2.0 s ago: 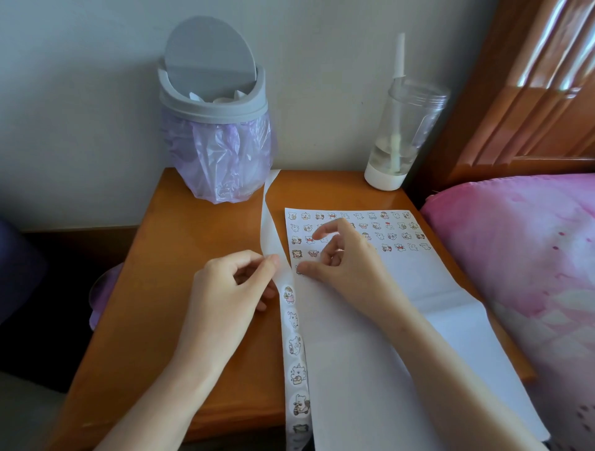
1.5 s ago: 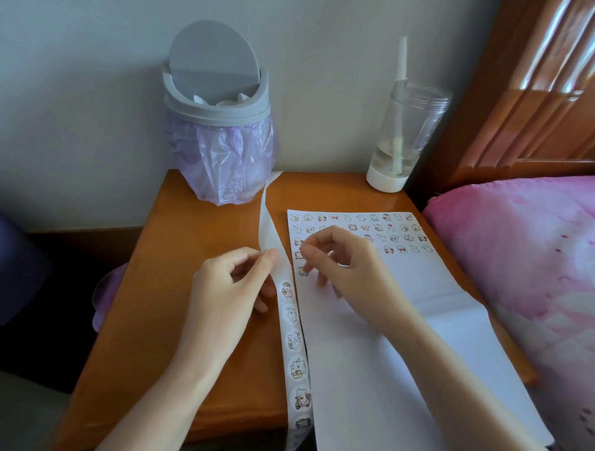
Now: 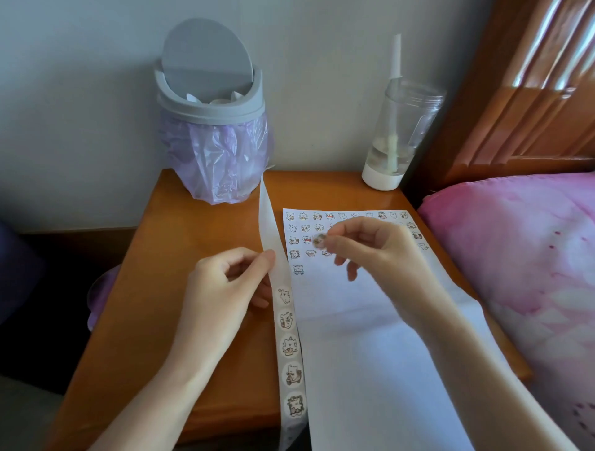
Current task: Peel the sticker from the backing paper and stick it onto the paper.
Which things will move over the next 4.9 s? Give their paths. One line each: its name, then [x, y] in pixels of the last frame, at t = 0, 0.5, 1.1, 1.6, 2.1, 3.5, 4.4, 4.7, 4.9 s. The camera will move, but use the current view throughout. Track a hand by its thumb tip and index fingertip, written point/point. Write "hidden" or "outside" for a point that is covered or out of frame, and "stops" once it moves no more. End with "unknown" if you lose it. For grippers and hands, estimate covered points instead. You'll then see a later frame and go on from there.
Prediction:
round dark brown cartoon sticker: [320, 241] [319, 257] [315, 266] [315, 267] [313, 268] hidden hidden hidden hidden
round pale cartoon cat sticker: [284, 297] [285, 296] [286, 296] [286, 297] [286, 296] [282, 292] [279, 276] [284, 271] [285, 273]
round cartoon cat sticker: [286, 320] [286, 320] [288, 320] [288, 321] [288, 320] [282, 317] [284, 299] [289, 293] [288, 296]
round cartoon cat sticker: [289, 347] [290, 346] [290, 346] [291, 347] [290, 346] [283, 343] [290, 324] stops
round brown cartoon cat sticker: [293, 375] [293, 375] [293, 375] [293, 375] [293, 375] [285, 372] [296, 350] stops
round sticker with square-framed cartoon: [296, 405] [295, 405] [296, 405] [296, 406] [296, 406] [287, 403] [301, 378] stops
left hand: [272, 252]/[281, 271] [272, 251]/[281, 271] [273, 251]/[280, 272] [273, 252]/[280, 271] [274, 251]/[281, 271] [271, 248]/[282, 264] [261, 229]/[278, 256] [281, 247]/[290, 269] [279, 248]/[289, 272]
right hand: [321, 240]/[322, 243] [319, 253]/[322, 257] [314, 259]/[317, 262] [315, 261]/[316, 262] [314, 261]/[317, 262] [309, 261]/[310, 249] [281, 274]/[281, 265] [288, 268]/[286, 262] [287, 269]/[289, 267]

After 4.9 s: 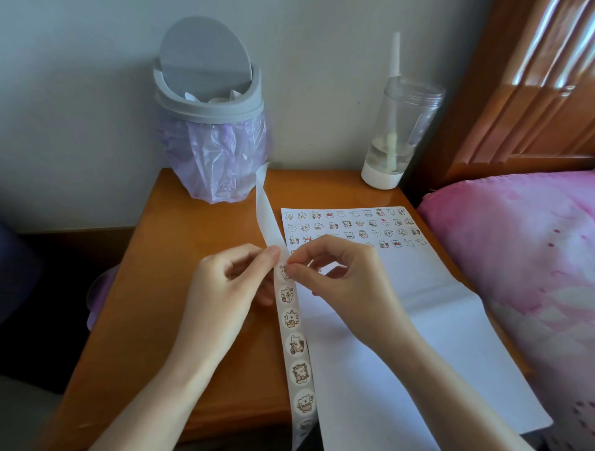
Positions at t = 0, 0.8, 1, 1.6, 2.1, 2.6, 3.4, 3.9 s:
round pale cartoon cat sticker: [284, 272] [337, 259] [335, 263] [333, 263] [332, 263] [331, 264] hidden hidden
round cartoon cat sticker: [287, 295] [286, 292] [286, 292] [286, 293] [287, 293] [287, 293] [282, 276] [285, 276]
round cartoon cat sticker: [291, 319] [290, 316] [290, 316] [291, 317] [292, 317] [290, 316] [288, 297] [290, 297]
round brown cartoon cat sticker: [296, 345] [294, 342] [295, 342] [295, 343] [295, 343] [295, 342] [293, 320] [294, 319]
round sticker with square-framed cartoon: [299, 373] [299, 370] [300, 370] [300, 371] [300, 371] [300, 370] [297, 346] [297, 345]
round cupcake cat sticker: [305, 403] [303, 399] [303, 399] [304, 400] [304, 401] [304, 401] [299, 375] [300, 374]
right hand: [286, 268]/[288, 266] [336, 251]/[338, 254] [331, 254]/[333, 256] [327, 257]/[333, 259] [324, 259]/[332, 258] [326, 255]/[338, 247] [285, 274]/[287, 267] [285, 267]/[289, 270]

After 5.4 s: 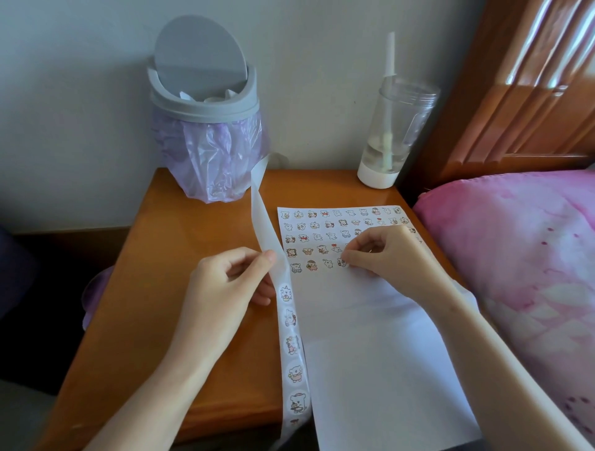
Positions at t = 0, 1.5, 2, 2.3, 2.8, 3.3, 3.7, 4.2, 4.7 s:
round cartoon cat sticker: [285, 293] [285, 290] [282, 279] [288, 268] [287, 268] [363, 246] [361, 258] stops
round brown cartoon cat sticker: [289, 317] [289, 315] [291, 299] [297, 289] [289, 289] stops
round sticker with square-framed cartoon: [292, 344] [290, 341] [295, 322] [302, 309] [290, 313] stops
round cupcake cat sticker: [295, 374] [293, 370] [297, 350] [304, 338] [292, 340] stops
left hand: [273, 251]/[283, 266] [271, 248]/[281, 266] [260, 236]/[274, 259] [275, 246]/[287, 270] stops
right hand: [341, 253]/[341, 254] [332, 229]/[333, 235] [285, 273]/[285, 266] [291, 266]/[289, 261] [292, 261]/[292, 263] [365, 241]/[365, 244] [362, 250]/[361, 250] [359, 253]/[357, 253] [358, 253]/[357, 252]

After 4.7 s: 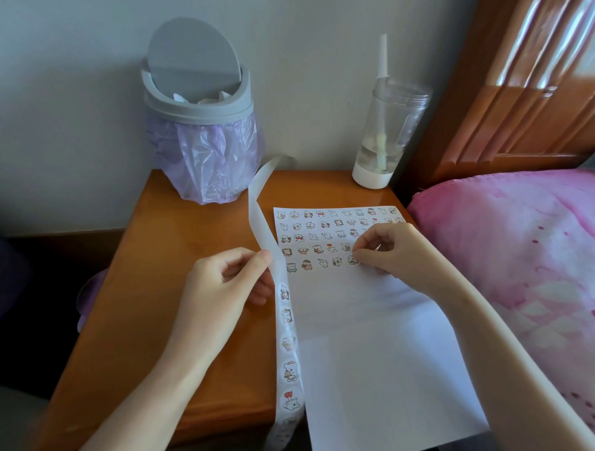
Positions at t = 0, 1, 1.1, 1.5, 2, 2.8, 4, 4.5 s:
round brown cartoon cat sticker: [284, 293] [281, 291] [279, 288] [272, 275] [278, 269] [363, 243] [367, 256] [364, 257]
round sticker with square-framed cartoon: [287, 315] [283, 314] [282, 311] [275, 299] [280, 293] stops
round cupcake cat sticker: [287, 343] [282, 341] [281, 338] [278, 325] [281, 317] stops
left hand: [268, 251]/[277, 273] [266, 251]/[275, 271] [263, 248]/[274, 267] [252, 237]/[265, 257] [276, 251]/[288, 266] [271, 254]/[281, 276] [273, 254]/[284, 271] [273, 255]/[283, 271]
right hand: [353, 253]/[351, 252] [352, 254]/[349, 245] [347, 246]/[341, 243] [277, 274]/[284, 262] [285, 268]/[285, 263] [364, 234]/[362, 238] [366, 249]/[366, 250] [354, 252]/[366, 251]

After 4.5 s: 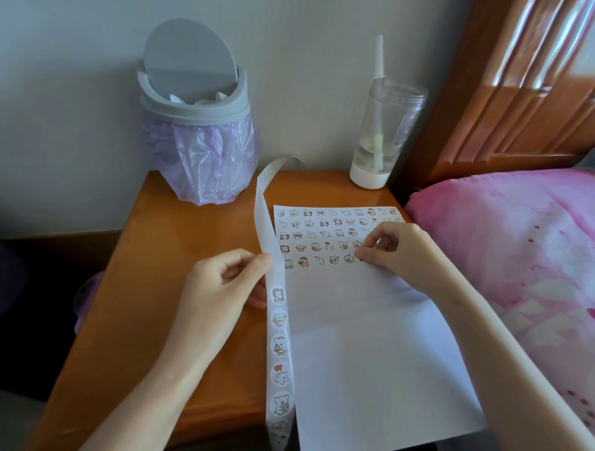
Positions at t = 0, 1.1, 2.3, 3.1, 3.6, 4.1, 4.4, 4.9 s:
long white sticker backing strip: [277, 283] [267, 275] [278, 284] stops
round sticker with square-framed cartoon: [278, 295] [267, 280] [276, 273] [323, 248] [382, 252] stops
round cupcake cat sticker: [279, 320] [271, 303] [280, 296] stops
left hand: [270, 255]/[280, 271] [258, 240]/[269, 256] [273, 247]/[285, 271] [269, 251]/[280, 275] stops
right hand: [352, 252]/[363, 251] [335, 233]/[331, 234] [279, 268]/[279, 267] [325, 240]/[325, 243] [381, 246]/[380, 250] [378, 246]/[378, 249] stops

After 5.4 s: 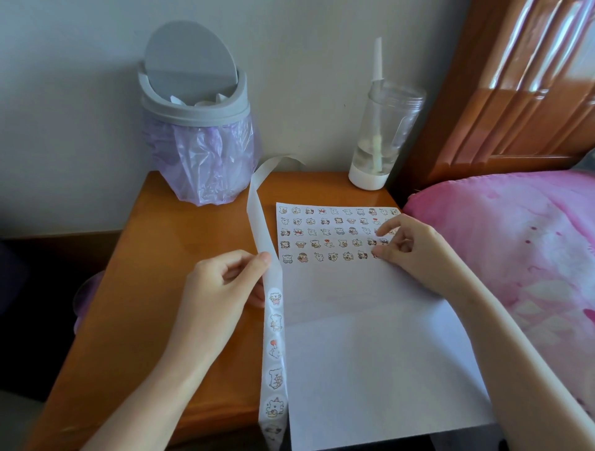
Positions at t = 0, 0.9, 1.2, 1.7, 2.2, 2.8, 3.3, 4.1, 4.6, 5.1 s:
long white sticker backing strip: [273, 284] [266, 275] [262, 274] [271, 285] [279, 282] [279, 281] [284, 291] stops
white paper sheet with rows of stickers: [374, 314] [385, 318] stops
round cupcake cat sticker: [275, 299] [268, 285] [264, 283] [269, 276] [276, 271] [295, 256] [395, 253] [392, 254] stops
left hand: [270, 251]/[280, 272] [259, 242]/[273, 255] [252, 236]/[265, 258] [257, 234]/[273, 266] [273, 251]/[284, 266] [272, 252]/[281, 271] [281, 267]/[292, 276] [279, 269]/[289, 278] [281, 269]/[290, 279] [278, 265]/[287, 275]
right hand: [372, 247]/[376, 237] [362, 231]/[354, 226] [270, 279]/[272, 266] [272, 276]/[272, 266] [280, 268]/[277, 261] [297, 251]/[299, 254] [393, 244]/[393, 249] [389, 247]/[389, 248] [380, 253]/[388, 249] [380, 253]/[387, 245]

